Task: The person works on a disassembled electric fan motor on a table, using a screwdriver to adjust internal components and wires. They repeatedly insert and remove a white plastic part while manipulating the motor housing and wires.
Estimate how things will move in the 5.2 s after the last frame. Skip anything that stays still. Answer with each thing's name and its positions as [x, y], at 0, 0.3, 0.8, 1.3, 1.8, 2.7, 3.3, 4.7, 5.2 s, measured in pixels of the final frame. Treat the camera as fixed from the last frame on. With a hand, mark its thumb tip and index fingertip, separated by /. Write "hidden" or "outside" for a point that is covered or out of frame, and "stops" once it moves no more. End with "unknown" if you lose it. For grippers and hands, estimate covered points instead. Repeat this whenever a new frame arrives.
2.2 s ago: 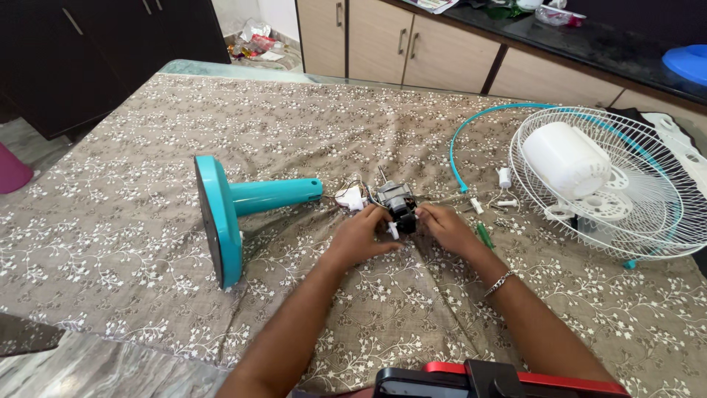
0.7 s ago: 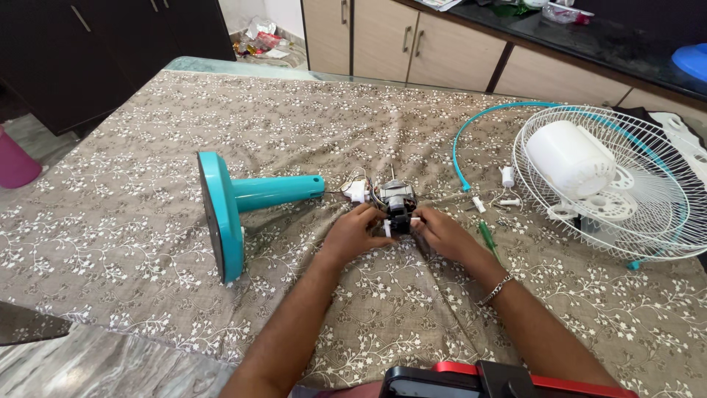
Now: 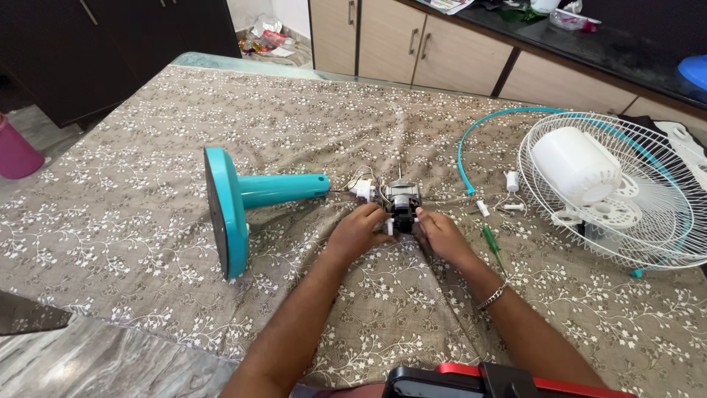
black and silver fan motor: [403, 206] [403, 205] [406, 202] [407, 204] [402, 203] [406, 203] [408, 201] [418, 200] [417, 198]
left hand: [395, 244]/[389, 217] [397, 242]/[391, 218] [390, 233]/[386, 209] [389, 233]/[391, 211] [390, 236]/[387, 213] [393, 238]/[391, 206] [414, 231]/[412, 189] [409, 186]/[409, 178] [403, 183]/[402, 179]
right hand: [419, 210]/[421, 235] [420, 222]/[421, 216] [424, 211]/[424, 227] [423, 214]/[429, 226] [419, 222]/[421, 216] [424, 205]/[426, 231] [484, 200]/[485, 203] [515, 226]/[514, 225] [527, 219]/[519, 216]

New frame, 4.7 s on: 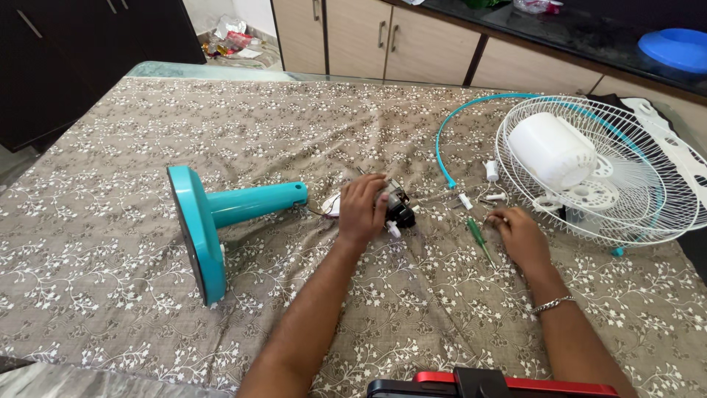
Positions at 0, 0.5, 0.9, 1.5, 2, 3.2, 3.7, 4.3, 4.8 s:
black and silver fan motor: [395, 205] [395, 203] [395, 203] [395, 204] [395, 205] [393, 208] [391, 211] [387, 210] [381, 209]
left hand: [385, 192]/[384, 183] [378, 189]/[377, 184] [381, 190]/[379, 187] [380, 190]/[378, 187] [389, 194]/[381, 186] [404, 233]/[395, 192] [403, 237]/[396, 194] [369, 234]/[383, 199] [376, 230]/[381, 200]
right hand: [494, 220]/[492, 219] [504, 212]/[497, 210] [503, 222]/[490, 211] [486, 223]/[486, 221] [497, 214]/[494, 211] [495, 224]/[489, 215] [487, 225]/[482, 221] [402, 226]/[403, 219] [391, 223]/[394, 218]

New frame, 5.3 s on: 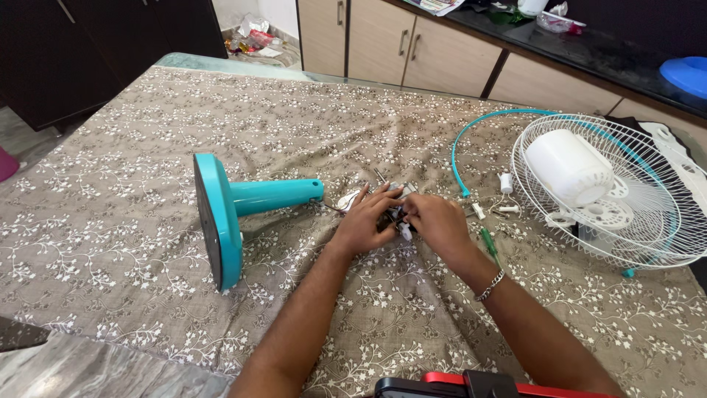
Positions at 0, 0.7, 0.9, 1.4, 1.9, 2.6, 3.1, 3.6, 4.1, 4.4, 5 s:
green-handled screwdriver: [490, 244] [493, 248] [493, 249] [460, 210] [444, 211] [450, 206] [443, 213] [455, 190] [419, 229] [404, 236] [411, 232]
left hand: [389, 230]/[400, 203] [407, 223]/[406, 207] [407, 222]/[405, 210] [405, 223]/[409, 212] [399, 239]/[417, 202] [402, 239]/[416, 197] [405, 241]/[411, 187] [401, 227]/[405, 187] [402, 215]/[410, 180] [404, 220]/[407, 180] [405, 223]/[406, 183]
right hand: [406, 217]/[410, 210] [446, 205]/[464, 209] [470, 242]/[488, 236] [468, 208]/[467, 210] [446, 219]/[443, 209] [416, 234]/[435, 205] [401, 233]/[423, 207] [455, 199]/[445, 206] [401, 238]/[423, 232] [397, 235]/[409, 239] [401, 234]/[415, 235]

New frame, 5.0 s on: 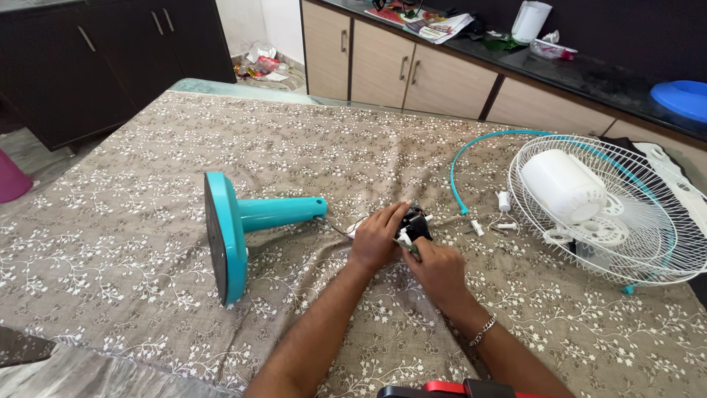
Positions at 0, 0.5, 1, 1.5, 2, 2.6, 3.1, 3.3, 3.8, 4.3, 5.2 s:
green-handled screwdriver: [411, 249] [411, 249] [445, 222] [440, 229] [440, 227] [439, 230] [439, 231] [439, 230] [449, 187] [446, 220] [434, 232]
right hand: [402, 251]/[416, 252] [403, 250]/[414, 250] [436, 223]/[433, 215] [428, 227]/[428, 221] [423, 221]/[426, 234] [423, 224]/[430, 231] [425, 229]/[426, 222] [424, 222]/[423, 223] [456, 201]/[450, 185] [447, 219]/[451, 211] [425, 227]/[439, 223]

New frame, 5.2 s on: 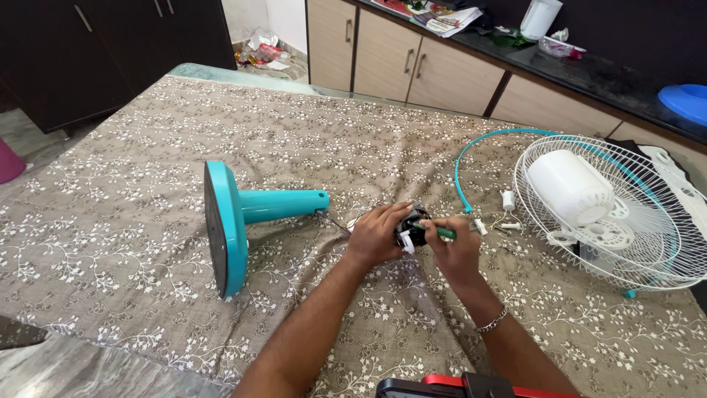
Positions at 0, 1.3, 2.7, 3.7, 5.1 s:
green-handled screwdriver: [436, 230] [418, 228] [414, 229] stops
right hand: [427, 225]/[441, 222] [422, 233]/[425, 210] [412, 247]/[412, 239] [417, 240]/[413, 225] [414, 247]/[415, 235]

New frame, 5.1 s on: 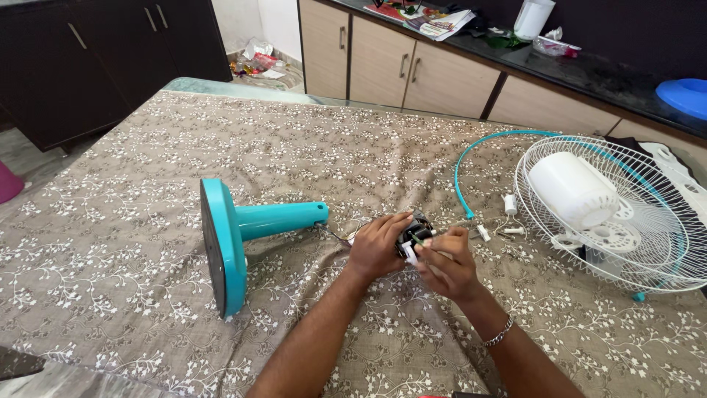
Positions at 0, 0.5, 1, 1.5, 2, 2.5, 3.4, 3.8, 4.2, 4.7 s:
green-handled screwdriver: [415, 239] [415, 240] [415, 237] [415, 238] [414, 240] [417, 239] [438, 233] [460, 239] [429, 243] [426, 250]
right hand: [417, 262]/[418, 250] [419, 256]/[419, 247] [416, 257]/[417, 248] [417, 253]/[421, 242] [416, 253]/[421, 252] [420, 251]/[427, 245] [431, 238]/[447, 228] [459, 221]/[455, 221] [437, 260]/[436, 241] [429, 261]/[434, 248]

